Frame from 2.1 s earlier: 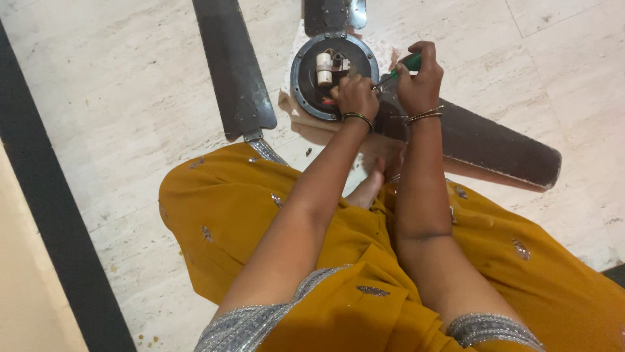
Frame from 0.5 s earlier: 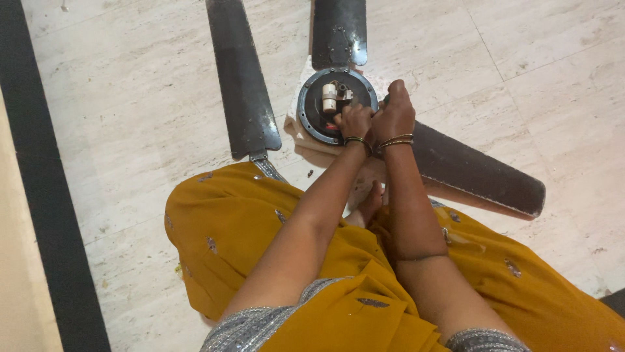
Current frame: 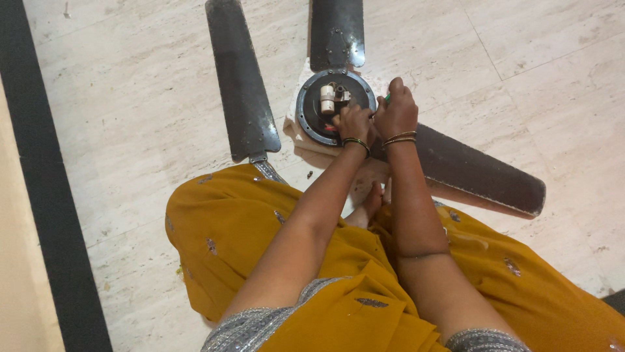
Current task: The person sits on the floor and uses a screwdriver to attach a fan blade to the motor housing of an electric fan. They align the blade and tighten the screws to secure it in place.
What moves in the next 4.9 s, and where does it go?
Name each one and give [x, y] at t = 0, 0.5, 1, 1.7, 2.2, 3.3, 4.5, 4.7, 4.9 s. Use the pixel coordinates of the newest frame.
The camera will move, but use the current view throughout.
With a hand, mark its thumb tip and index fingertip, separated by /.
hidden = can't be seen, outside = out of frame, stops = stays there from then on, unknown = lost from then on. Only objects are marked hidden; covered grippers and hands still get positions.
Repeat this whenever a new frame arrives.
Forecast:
left hand: [369, 115]/[373, 116] [370, 116]/[371, 116] [370, 114]/[372, 116] [372, 118]/[372, 117] [373, 118]/[373, 116] [371, 117]/[373, 111] [336, 173]/[338, 146] [334, 177]/[338, 146] [331, 180]/[336, 147]

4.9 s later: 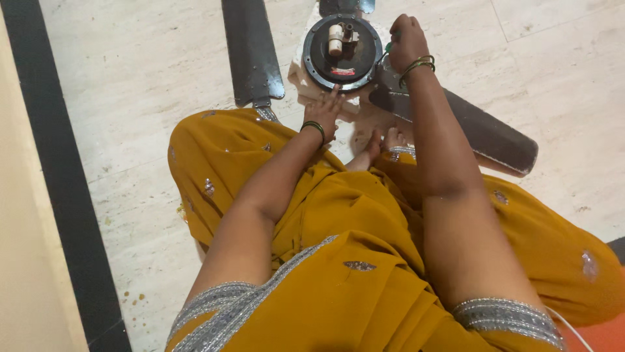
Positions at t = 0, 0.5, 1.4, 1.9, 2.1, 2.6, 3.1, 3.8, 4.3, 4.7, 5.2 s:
green-handled screwdriver: [391, 46] [389, 53] [395, 47] [395, 45] [397, 49] [400, 47] [396, 49] [396, 49] [398, 54] [411, 46] [398, 53]
right hand: [396, 38]/[396, 29] [395, 40]/[398, 30] [389, 44]/[399, 37] [393, 44]/[395, 33] [398, 39]/[407, 36] [398, 42]/[405, 38] [398, 45]/[401, 36] [393, 44]/[399, 40] [404, 51]/[407, 42] [418, 42]/[424, 33] [399, 47]/[408, 44]

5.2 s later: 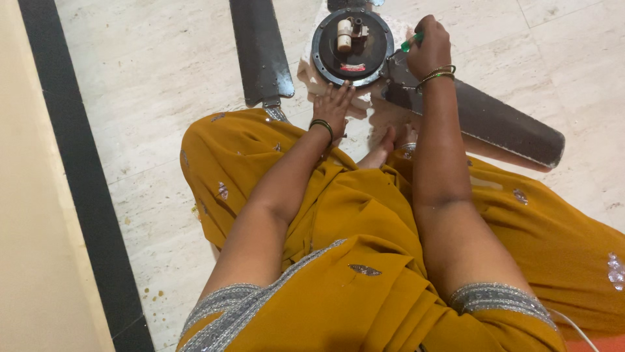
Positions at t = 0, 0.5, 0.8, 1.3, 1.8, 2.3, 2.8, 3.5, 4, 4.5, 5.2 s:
green-handled screwdriver: [410, 42] [403, 44] [403, 44] [397, 41] [399, 44] [405, 43] [405, 39] [406, 40] [407, 39] [402, 41] [398, 40]
right hand: [411, 36]/[420, 31] [407, 34]/[418, 32] [406, 36]/[415, 30] [398, 36]/[407, 24] [402, 37]/[406, 32] [411, 39]/[408, 28] [410, 38]/[407, 24] [398, 34]/[413, 28] [406, 30]/[413, 30] [409, 35]/[404, 22] [402, 36]/[401, 22]

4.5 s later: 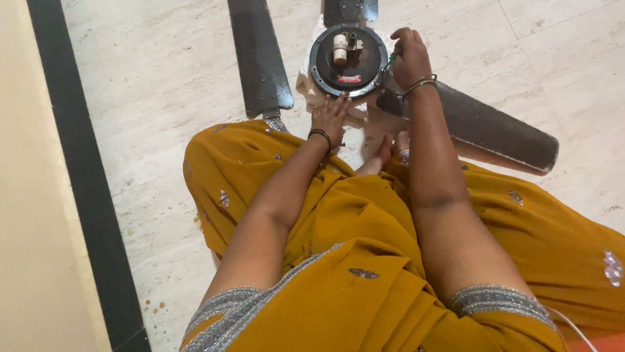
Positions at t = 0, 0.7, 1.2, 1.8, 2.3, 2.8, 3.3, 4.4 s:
right hand: [401, 49]/[396, 37] [394, 50]/[394, 37] [397, 52]/[404, 43] [386, 52]/[397, 46] [394, 55]/[394, 37] stops

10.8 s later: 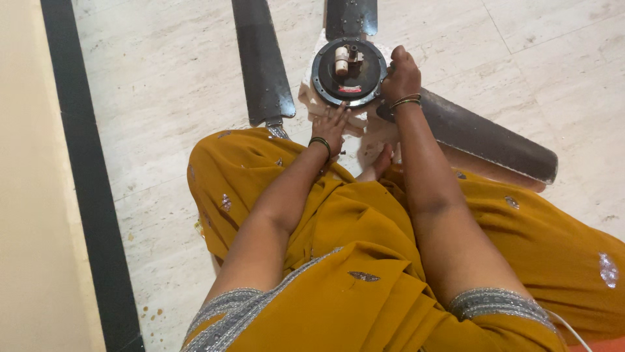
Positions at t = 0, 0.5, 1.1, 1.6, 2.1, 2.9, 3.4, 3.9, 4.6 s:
green-handled screwdriver: [391, 67] [393, 68] [401, 72] [446, 79] [439, 95] [434, 95] [409, 97] [345, 112] [393, 88]
small metal screw: hidden hidden hidden hidden [322, 146] [319, 145] [317, 144] [336, 122] [331, 112]
left hand: [341, 140]/[348, 109] [340, 140]/[348, 110] [341, 138]/[348, 112] [339, 145]/[345, 138] [342, 158]/[344, 155] [333, 144]/[333, 140] [316, 137]/[312, 132] [340, 127]/[331, 123] [332, 134]/[336, 111]
right hand: [393, 67]/[395, 59] [395, 68]/[398, 59] [403, 68]/[410, 58] [456, 64]/[468, 52] [447, 63]/[449, 73] [429, 71]/[429, 79] [392, 83]/[392, 85] [336, 121]/[338, 119] [380, 92]/[386, 88]

